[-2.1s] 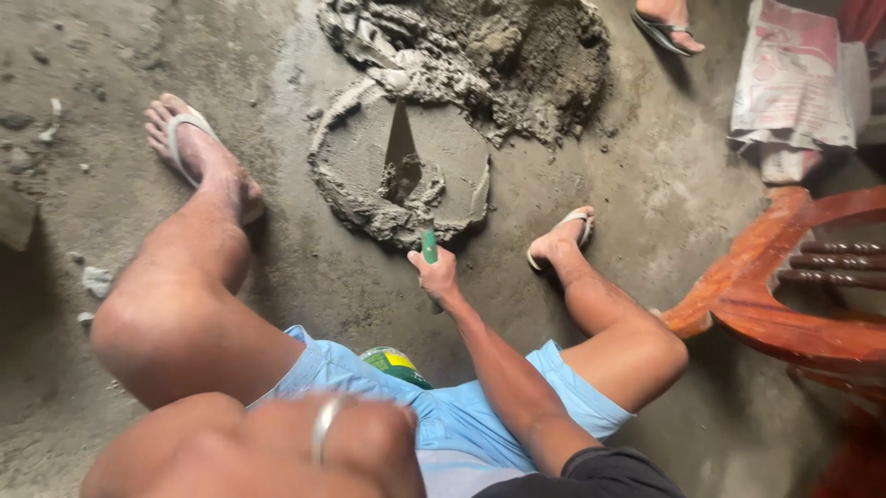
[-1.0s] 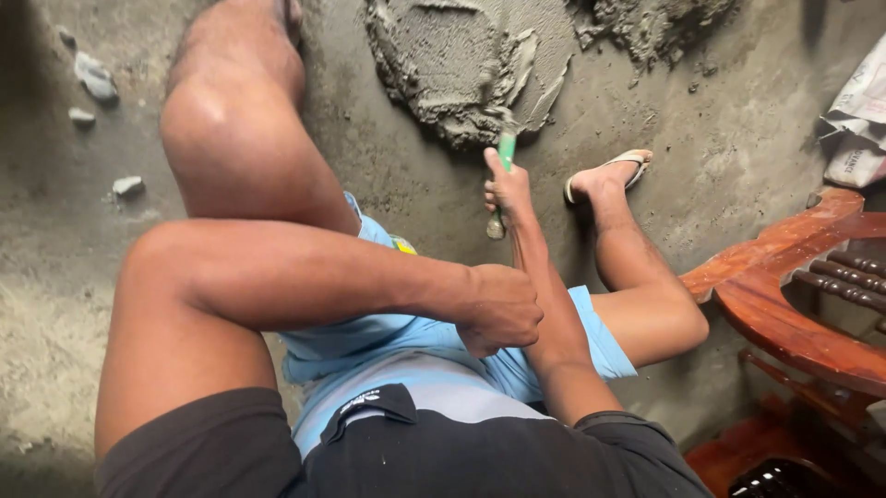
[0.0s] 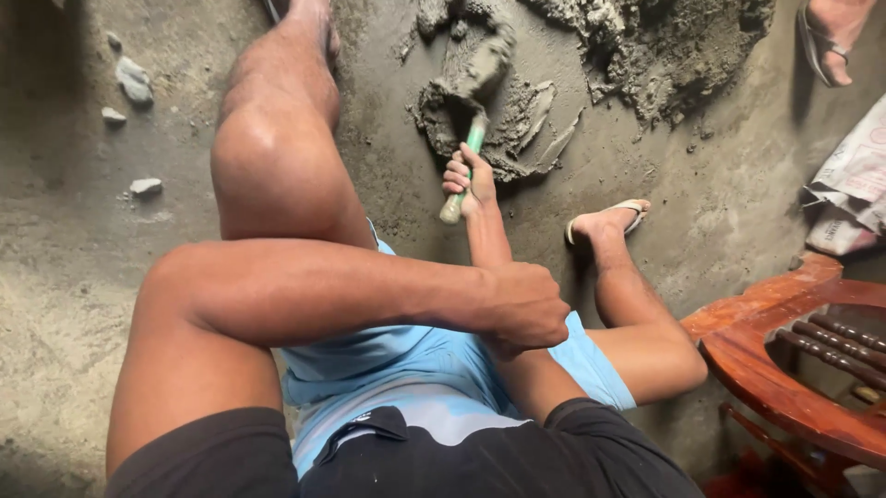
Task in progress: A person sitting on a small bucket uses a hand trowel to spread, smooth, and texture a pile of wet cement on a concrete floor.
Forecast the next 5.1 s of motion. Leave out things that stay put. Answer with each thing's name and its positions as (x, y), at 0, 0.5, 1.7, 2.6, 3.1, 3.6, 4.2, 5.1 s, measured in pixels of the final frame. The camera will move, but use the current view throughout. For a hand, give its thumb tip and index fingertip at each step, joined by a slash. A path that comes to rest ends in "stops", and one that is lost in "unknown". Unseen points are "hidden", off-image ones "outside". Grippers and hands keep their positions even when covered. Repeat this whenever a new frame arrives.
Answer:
green-handled metal trowel: (479, 118) (440, 101) (523, 118) (465, 118) (522, 128) (618, 128) (496, 197) (550, 181)
left hand: (521, 331)/(513, 325) (559, 350)/(541, 347) (608, 322)/(591, 324) (596, 331)/(573, 334) (586, 313)/(577, 323) (580, 329)/(569, 337) (579, 337)/(563, 344) (576, 350)/(555, 357)
right hand: (460, 143)/(462, 160) (412, 149)/(424, 156) (503, 154)/(499, 166) (454, 167)/(469, 167) (511, 160)/(502, 182) (616, 174)/(572, 201) (506, 232)/(491, 262) (554, 217)/(533, 243)

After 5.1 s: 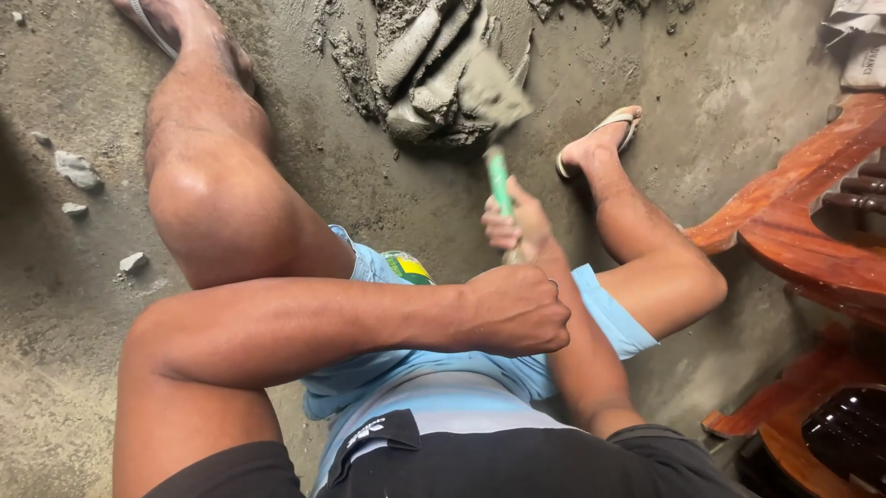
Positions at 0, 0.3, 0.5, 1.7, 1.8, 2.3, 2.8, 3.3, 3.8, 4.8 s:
green-handled metal trowel: (494, 138) (488, 118) (453, 155) (454, 194) (448, 202) (429, 24) (423, 80) (380, 116) (561, 49) (365, 106)
left hand: (543, 320)/(523, 333) (544, 319)/(524, 328) (541, 328)/(520, 335) (531, 324)/(513, 334) (529, 323)/(509, 334) (558, 286)/(548, 288) (576, 295)/(560, 299) (547, 294)/(543, 297) (598, 281)/(574, 288) (394, 136)/(388, 148)
right hand: (512, 174)/(496, 208) (490, 142)/(467, 170) (462, 185)/(447, 218) (466, 219)/(450, 252) (460, 231)/(445, 266) (431, 45)/(415, 66) (435, 112)/(420, 145) (398, 142)/(390, 176) (552, 142)/(563, 126) (601, 145)/(590, 122)

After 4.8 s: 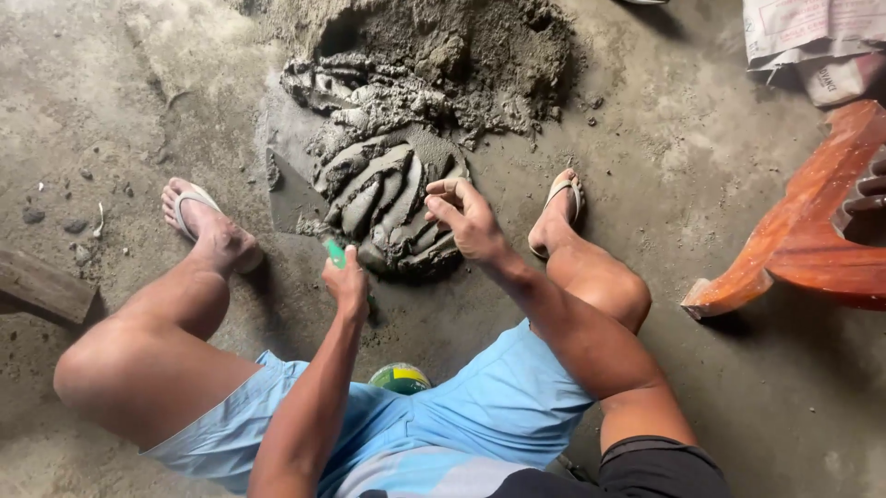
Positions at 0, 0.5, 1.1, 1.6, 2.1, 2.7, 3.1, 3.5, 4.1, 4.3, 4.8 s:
green-handled metal trowel: (321, 232) (299, 284) (334, 207) (315, 208) (258, 203) (340, 207) (257, 203) (247, 218) (304, 197) (326, 214) (299, 256)
left hand: (348, 248)/(348, 259) (310, 287)/(326, 309) (344, 212)/(341, 233) (315, 233)/(313, 251) (281, 223)/(274, 235) (322, 229)/(323, 236) (266, 246)/(262, 237) (271, 242)/(261, 248) (302, 233)/(298, 229) (329, 255)/(320, 246) (283, 295)/(285, 293)
right hand: (431, 198)/(430, 187) (443, 196)/(435, 199) (468, 191)/(465, 196) (466, 199)/(467, 196) (481, 206)/(473, 203) (458, 204)/(458, 188) (472, 208)/(472, 190) (466, 210)/(462, 188) (458, 217)/(461, 194) (456, 216)/(457, 196) (448, 211)/(451, 188)

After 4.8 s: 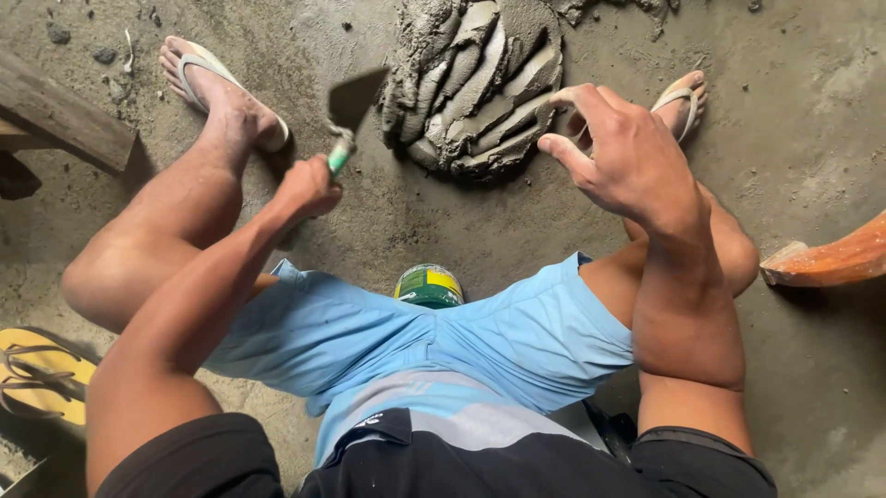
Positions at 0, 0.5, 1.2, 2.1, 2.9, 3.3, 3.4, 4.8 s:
green-handled metal trowel: (345, 142) (406, 60) (342, 51) (357, 61) (391, 149) (427, 56) (464, 34) (500, 124)
left hand: (325, 186)/(328, 183) (391, 91)/(380, 89) (308, 75)/(300, 83) (337, 110)/(336, 98) (365, 174)/(364, 157) (403, 68)/(385, 72) (447, 45)/(430, 53) (485, 159)/(481, 134)
right hand: (545, 141)/(556, 106) (553, 145)/(566, 110) (555, 152)/(571, 121) (590, 145)/(595, 112) (592, 138)/(601, 81) (604, 134)/(610, 84) (599, 133)/(606, 85) (585, 152)/(594, 117)

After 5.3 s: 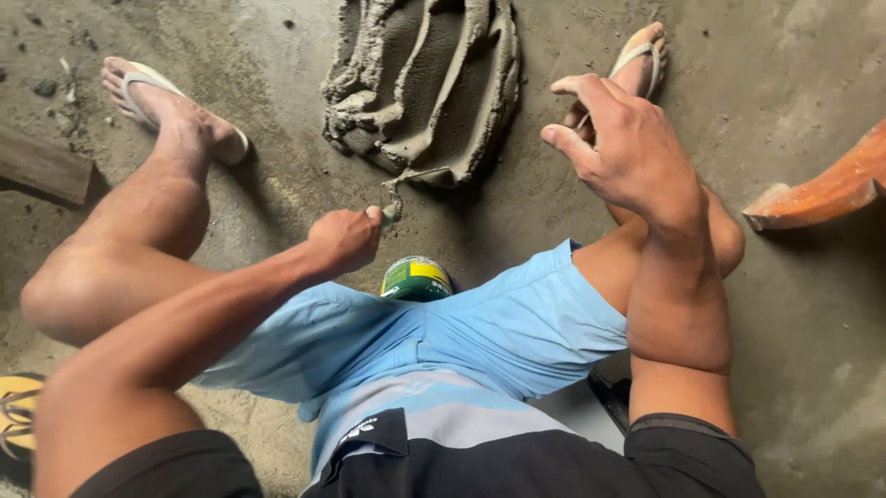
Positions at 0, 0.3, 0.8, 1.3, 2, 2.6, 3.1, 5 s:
green-handled metal trowel: (395, 202) (345, 86) (337, 126) (301, 122) (421, 76) (420, 168) (435, 181) (414, 166)
left hand: (372, 223)/(365, 232) (325, 103)/(323, 111) (316, 148)/(314, 126) (274, 146)/(266, 168) (331, 146)/(346, 109) (216, 144)/(228, 120) (132, 243)/(136, 224) unknown
right hand: (550, 132)/(558, 95) (540, 132)/(547, 97) (517, 122)/(524, 81) (508, 110)/(515, 71) (409, 104)/(426, 125) (422, 196)/(438, 205) (454, 210)/(464, 205) (404, 143)/(407, 149)

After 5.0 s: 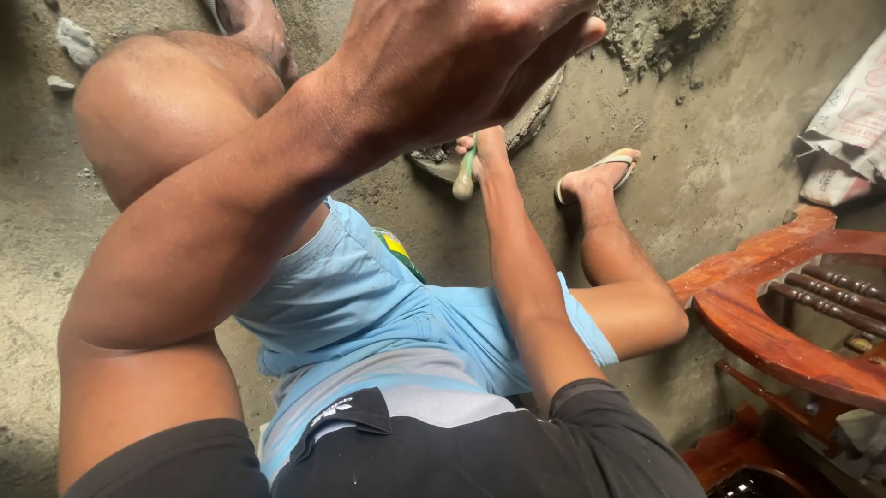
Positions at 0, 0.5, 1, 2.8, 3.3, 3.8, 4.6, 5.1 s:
green-handled metal trowel: (471, 155) (408, 163) (395, 164) (501, 198) (462, 212) (468, 191) (500, 149) (439, 203)
right hand: (470, 130)/(475, 138) (394, 176)/(414, 192) (374, 165)/(387, 171) (517, 226)/(518, 214) (471, 236)/(477, 237) (460, 194)/(471, 208) (483, 174)/(501, 193) (425, 210)/(441, 219)

